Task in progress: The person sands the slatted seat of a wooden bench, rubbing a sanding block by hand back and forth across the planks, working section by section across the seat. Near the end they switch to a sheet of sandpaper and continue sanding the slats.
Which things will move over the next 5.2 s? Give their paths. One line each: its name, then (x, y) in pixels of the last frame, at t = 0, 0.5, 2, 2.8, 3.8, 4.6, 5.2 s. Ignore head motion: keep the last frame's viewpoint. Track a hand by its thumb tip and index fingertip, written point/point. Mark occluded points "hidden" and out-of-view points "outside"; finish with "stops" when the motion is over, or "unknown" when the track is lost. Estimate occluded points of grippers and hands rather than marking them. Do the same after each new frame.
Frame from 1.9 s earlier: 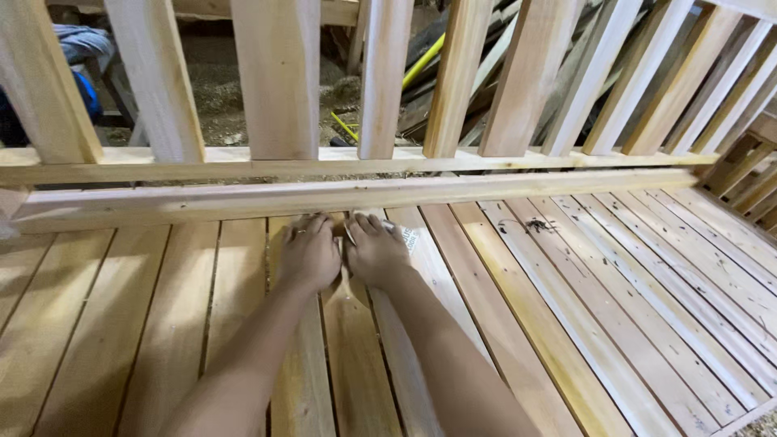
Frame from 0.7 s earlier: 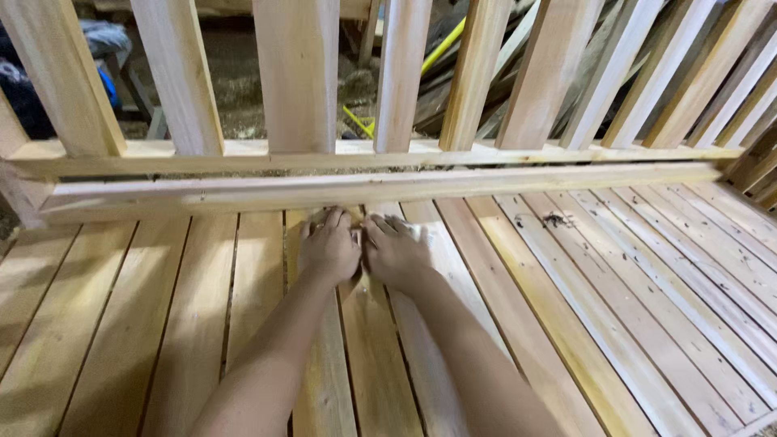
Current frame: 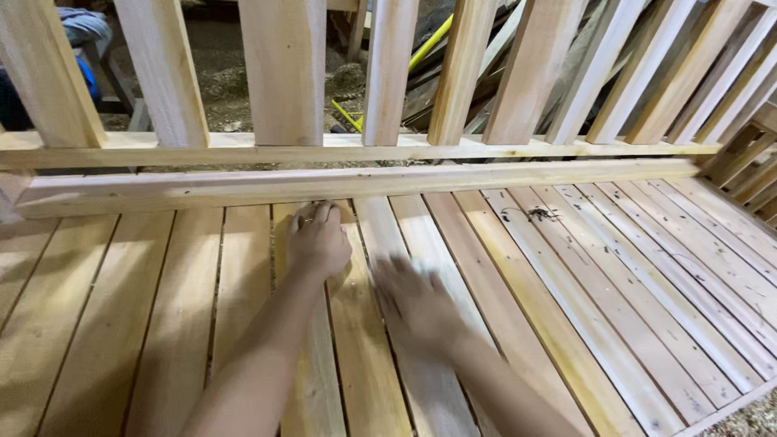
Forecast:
printed sandpaper sheet: (415, 285) (403, 229) outside (558, 388) (571, 430) (536, 399) (540, 436)
left hand: (343, 231)/(336, 210) (342, 231)/(333, 210) (364, 246)/(360, 219) (413, 278)/(402, 246) (430, 291)/(420, 253) (419, 304)/(406, 272) (456, 292)/(449, 259)
right hand: (383, 302)/(379, 268) (363, 230)/(368, 202) outside/(470, 400) (525, 415)/(507, 351) (526, 419)/(531, 379) (505, 411)/(503, 350) (504, 430)/(515, 387)

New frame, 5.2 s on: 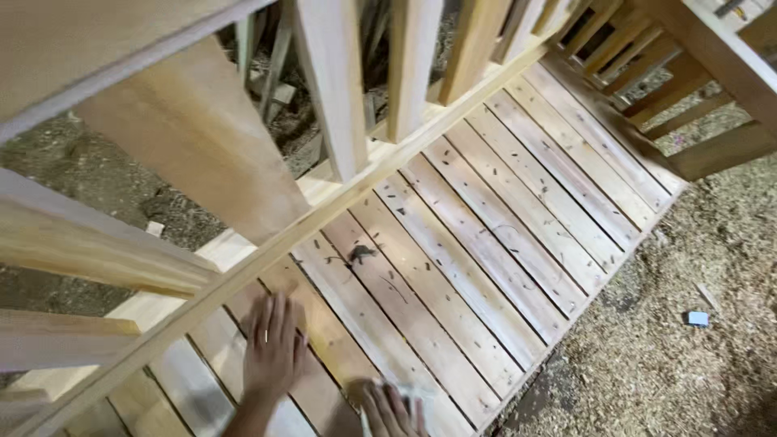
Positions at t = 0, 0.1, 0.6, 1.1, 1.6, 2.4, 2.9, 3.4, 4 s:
printed sandpaper sheet: (396, 409) (391, 392) (384, 403) (385, 403) (378, 406) (388, 408) (381, 409) (389, 400) (362, 330)
left hand: (305, 327)/(288, 292) (317, 296)/(298, 262) (415, 316)/(408, 272) (415, 294)/(415, 261) (506, 417)/(536, 379) (454, 344)/(447, 303) outside (343, 298)/(335, 265) (295, 328)/(274, 298)
right hand: (374, 408)/(373, 382) (366, 402)/(364, 373) (353, 413)/(355, 385) (346, 427)/(358, 383) (347, 432)/(356, 389) (346, 431)/(355, 389) (350, 424)/(356, 385) (360, 425)/(365, 379) (332, 355)/(332, 307)

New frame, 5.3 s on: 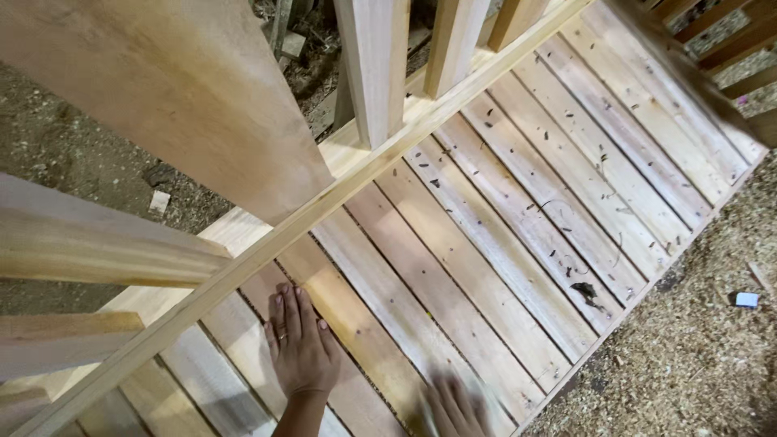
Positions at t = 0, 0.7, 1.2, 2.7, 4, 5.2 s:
printed sandpaper sheet: (459, 403) (452, 393) (426, 366) (418, 400) (497, 391) (405, 234)
left hand: (320, 321)/(296, 288) (320, 317)/(299, 284) (311, 323)/(285, 290) (285, 324)/(262, 286) (283, 330)/(263, 290) (354, 286)/(334, 246)
right hand: (421, 411)/(419, 367) (412, 400)/(422, 363) (371, 351)/(373, 312) (386, 388)/(376, 353) (453, 388)/(462, 354) (373, 266)/(376, 228)

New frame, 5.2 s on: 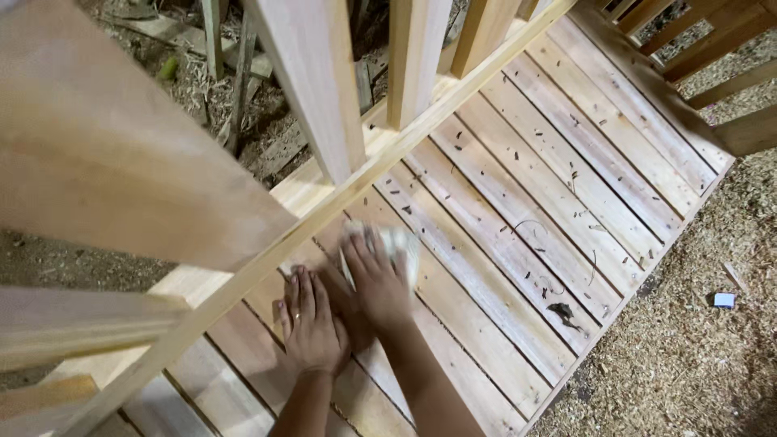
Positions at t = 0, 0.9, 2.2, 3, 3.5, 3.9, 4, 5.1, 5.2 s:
printed sandpaper sheet: (382, 255) (389, 274) (418, 323) (417, 295) (487, 253) (413, 171) (382, 203) (391, 200) (401, 204)
left hand: (333, 311)/(311, 271) (331, 316)/(308, 277) (333, 312)/(310, 274) (345, 312)/(329, 272) stops
right hand: (351, 290)/(353, 251) (344, 297)/(355, 261) (380, 339)/(375, 295) (379, 314)/(386, 273) (448, 280)/(457, 250) (415, 201)/(414, 164) (393, 236)/(387, 200) (402, 224)/(382, 203) (414, 218)/(403, 196)

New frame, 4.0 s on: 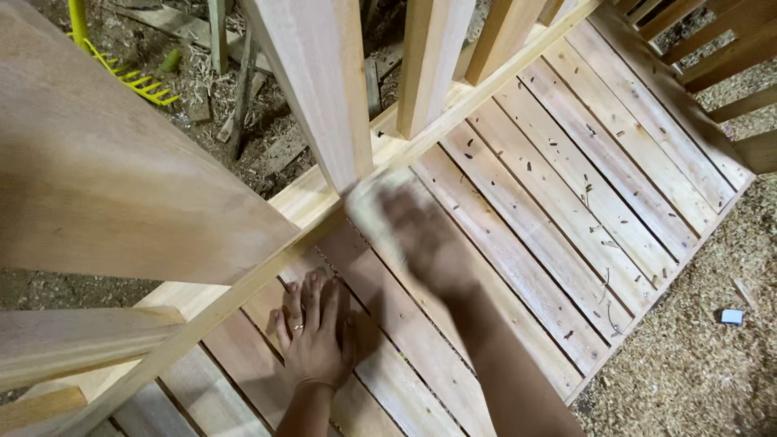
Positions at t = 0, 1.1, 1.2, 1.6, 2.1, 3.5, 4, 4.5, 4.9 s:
printed sandpaper sheet: (388, 209) (398, 204) (408, 209) (412, 223) (454, 336) (425, 298) outside (616, 402) (490, 350)
left hand: (349, 321)/(333, 279) (350, 322)/(333, 279) (349, 321)/(333, 280) (348, 318)/(331, 278) (347, 319)/(332, 278) (343, 322)/(327, 280) (341, 322)/(326, 280) (336, 323)/(322, 281) (331, 322)/(318, 279)
right hand: (399, 243)/(394, 205) (409, 230)/(389, 208) (421, 224)/(410, 200) (390, 243)/(377, 205) (404, 347)/(415, 310) (379, 316)/(389, 288) outside/(600, 419) (590, 394)/(593, 379) (451, 353)/(467, 322)

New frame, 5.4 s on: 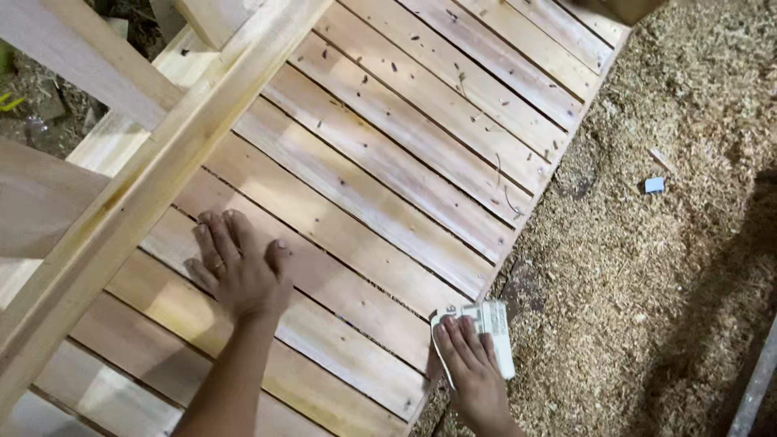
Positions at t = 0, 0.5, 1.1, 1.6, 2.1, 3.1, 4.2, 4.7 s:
printed sandpaper sheet: (475, 340) (347, 214) (291, 172) (474, 266) (352, 144) (378, 124) (407, 142) (403, 127)
left hand: (277, 246)/(227, 214) (277, 247)/(234, 216) (277, 244)/(235, 215) (263, 241)/(222, 209) (258, 241)/(218, 208) (240, 238)/(200, 204) (201, 164)/(155, 142) (234, 160)/(181, 128)
right hand: (447, 365)/(435, 318) (319, 256)/(308, 222) (268, 217)/(252, 179) (453, 290)/(429, 271) (355, 192)/(333, 161) (378, 161)/(343, 135) (381, 179)/(364, 150) (383, 166)/(362, 137)

